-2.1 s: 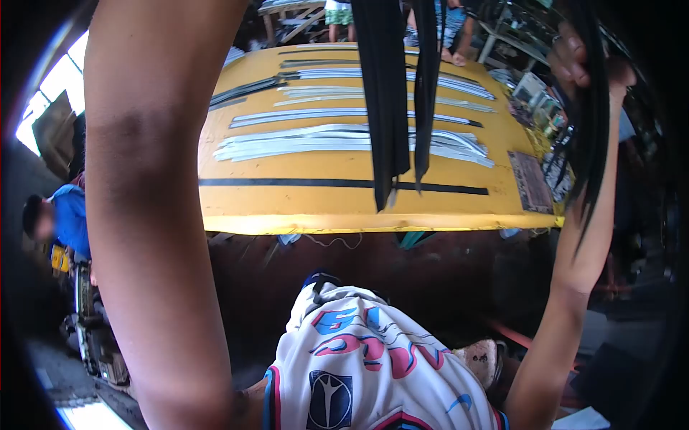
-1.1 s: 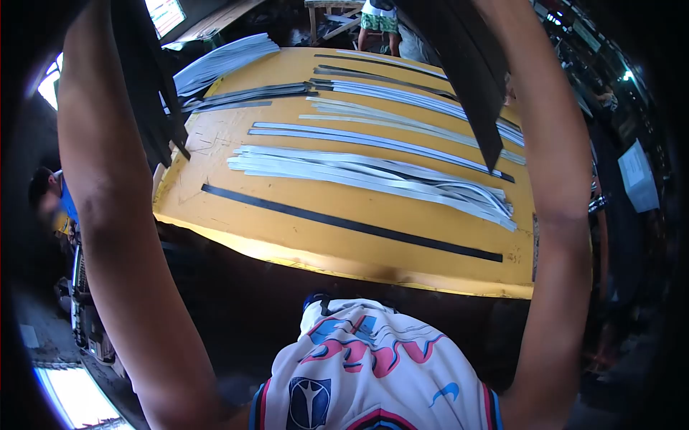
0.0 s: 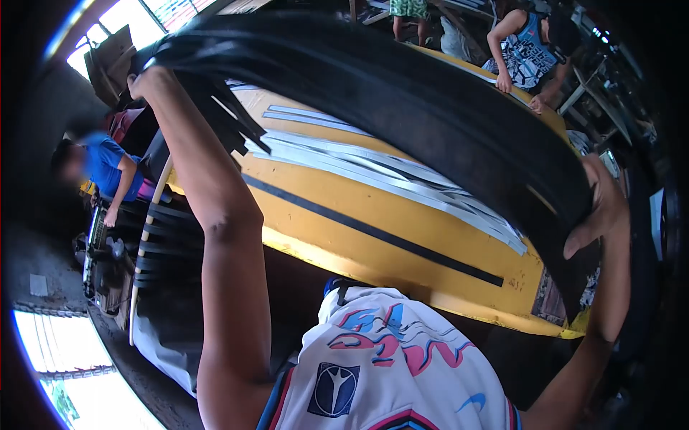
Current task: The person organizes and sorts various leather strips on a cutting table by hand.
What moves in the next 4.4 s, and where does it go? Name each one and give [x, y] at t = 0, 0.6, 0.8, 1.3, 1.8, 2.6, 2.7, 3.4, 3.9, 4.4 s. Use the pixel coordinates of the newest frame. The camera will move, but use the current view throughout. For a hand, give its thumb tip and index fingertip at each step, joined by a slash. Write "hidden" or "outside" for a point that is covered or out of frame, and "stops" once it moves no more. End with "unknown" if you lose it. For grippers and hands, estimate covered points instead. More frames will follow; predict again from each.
bundle of black leather strips: [415, 102] [295, 135] [259, 133] [248, 144] [387, 272] [456, 320] [457, 320] [459, 274] [413, 226] [378, 215]
left hand: [129, 86]/[149, 62] [130, 65]/[148, 44] [139, 57]/[150, 42] [148, 44]/[157, 32] [179, 53]/[191, 39] [278, 11]/[331, 7] [287, 9]/[331, 1] outside/[425, 19] [237, 41]/[286, 26] [203, 110]/[221, 97]
right hand: [569, 265]/[560, 152] [490, 333]/[500, 274] [466, 347]/[479, 299] [451, 374]/[462, 331] [465, 404]/[478, 363] outside/[476, 417] outside/[475, 415] [439, 425]/[459, 403] [481, 402]/[500, 386] [494, 330]/[503, 312]

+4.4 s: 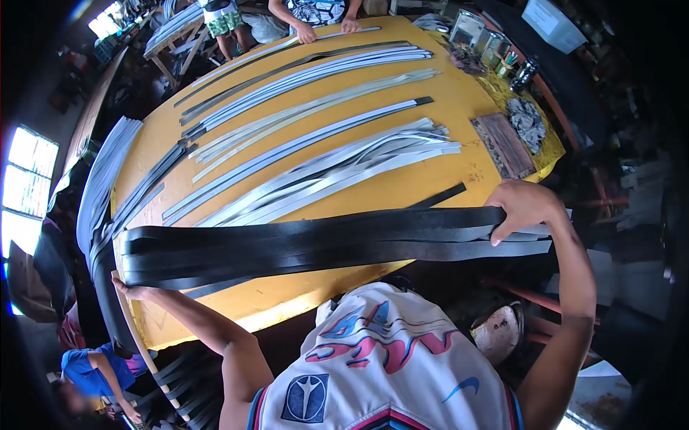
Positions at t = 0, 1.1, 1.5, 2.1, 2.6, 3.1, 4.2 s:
bundle of black leather strips: [328, 242] [350, 178] [333, 174] [312, 157] [283, 153] [288, 165] [273, 124]
left hand: [116, 275]/[120, 250] [162, 274]/[165, 256] [137, 272]/[138, 239] [133, 246]/[133, 218] [153, 222]/[154, 208] [154, 232]/[155, 231] [305, 156]/[333, 153]
right hand: [501, 244]/[495, 222] [476, 139]/[468, 131] [463, 134]/[457, 124] [444, 117]/[439, 109] [394, 112]/[390, 108] [393, 116]/[394, 111] [392, 69]/[388, 65]

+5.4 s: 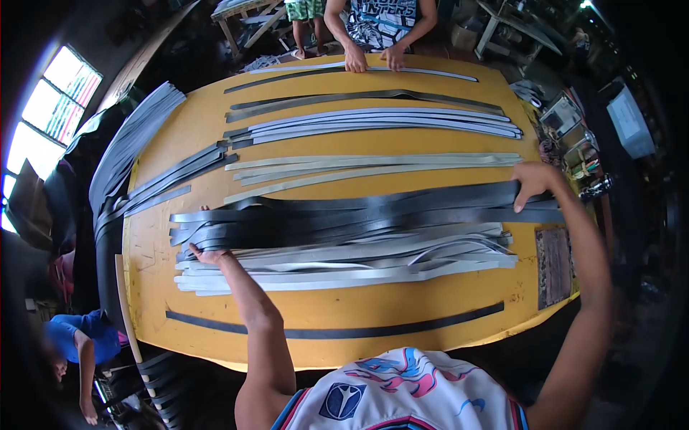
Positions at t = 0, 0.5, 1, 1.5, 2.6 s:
bundle of black leather strips: [361, 215] [342, 220] [389, 204] [424, 210] [409, 203]
small bunch of pale blue-gray strips with dark tips: [361, 208] [361, 208] [361, 208] [445, 197] [453, 145]
left hand: [188, 244]/[190, 219] [162, 239]/[160, 239] [437, 191]/[430, 184] [435, 201]/[435, 190] [438, 161]/[444, 147]
right hand: [520, 214]/[516, 197] [470, 214]/[465, 204] [471, 215]/[470, 212] [465, 211]/[466, 211] [475, 166]/[463, 148]

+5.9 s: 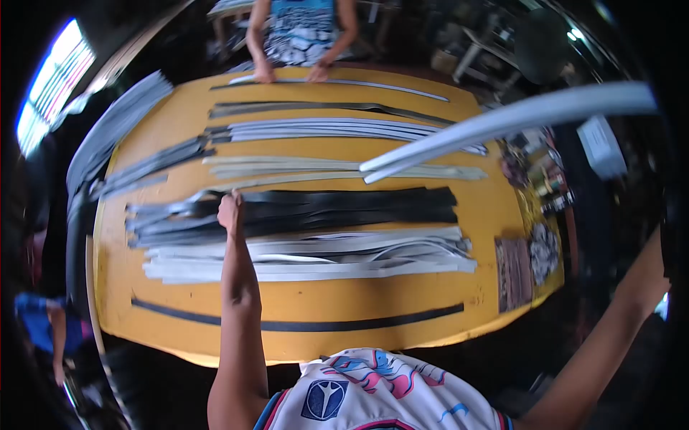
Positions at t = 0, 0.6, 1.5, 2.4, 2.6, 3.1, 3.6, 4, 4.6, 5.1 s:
bundle of black leather strips: [301, 210] [393, 210] stops
small bunch of pale blue-gray strips with dark tips: [560, 104] [619, 233] [605, 381] [530, 239] [524, 223] [491, 232] stops
crumpled stained gray rag: [544, 249] [544, 249] [544, 249] [544, 249] [544, 249] [544, 249] [544, 249] [544, 249] [542, 251] [545, 221]
left hand: [236, 188]/[234, 200] [414, 244]/[382, 181] [550, 362]/[554, 354] [570, 186]/[572, 183] [545, 129]/[560, 122] [478, 293]/[479, 287] [609, 354]/[610, 356] [501, 291]/[491, 277] [511, 287]/[499, 274] [509, 288]/[503, 276]

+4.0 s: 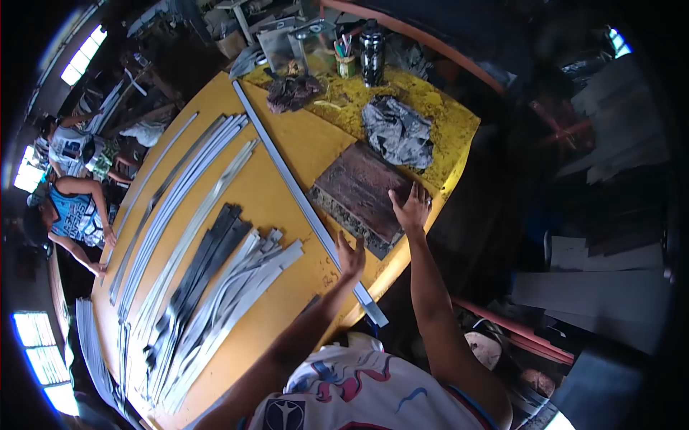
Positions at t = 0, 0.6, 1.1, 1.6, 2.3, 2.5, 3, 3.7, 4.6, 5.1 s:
crumpled stained gray rag: [396, 131] [396, 129] [365, 97] [323, 57] [337, 86] stops
worn brown rectangular block: [364, 197] [367, 197] [372, 192] [373, 190] [368, 196] [368, 194] [387, 194] [404, 196] [428, 129] [431, 117]
left hand: [359, 237]/[340, 230] [364, 226]/[337, 226] [365, 226]/[341, 225] [367, 224]/[343, 224] [371, 225]/[350, 238] [367, 225]/[350, 241] [395, 221]/[389, 246] [420, 227]/[416, 229] [445, 151]/[449, 162] [449, 143]/[451, 149]
right hand: [389, 193]/[416, 181] [396, 157]/[436, 136] [378, 84]/[382, 71] [350, 50]/[357, 36] [322, 198]/[310, 183] [321, 196]/[316, 179] [343, 204]/[330, 190] [371, 186]/[351, 165] [401, 110]/[399, 97] [402, 84]/[400, 73]

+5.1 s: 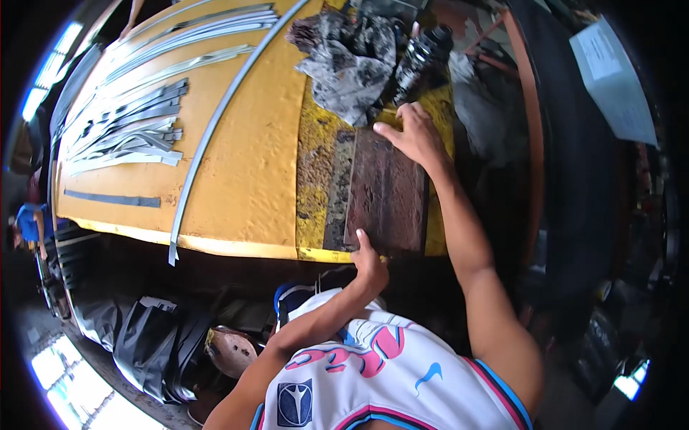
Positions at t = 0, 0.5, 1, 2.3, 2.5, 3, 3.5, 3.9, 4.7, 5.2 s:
small bunch of pale blue-gray strips with dark tips: [215, 116] [215, 116] [215, 116] [259, 73] [272, 73] [264, 112] [255, 111] [236, 105] [18, 248] [18, 248]
left hand: [357, 232]/[367, 238] [363, 233]/[377, 240] [187, 212]/[167, 204] [250, 188]/[243, 166] [255, 195]/[246, 167] [253, 192]/[252, 167] [83, 267]/[81, 257] [43, 350]/[46, 356] [28, 308]/[28, 300] unknown
right hand: [378, 126]/[402, 116] [403, 244]/[390, 246] [369, 241]/[362, 240] [255, 91]/[256, 76] [288, 51]/[288, 38] [280, 38]/[277, 26] [255, 201]/[269, 187] [258, 197]/[278, 187] [288, 190]/[298, 189] [230, 196]/[240, 192]

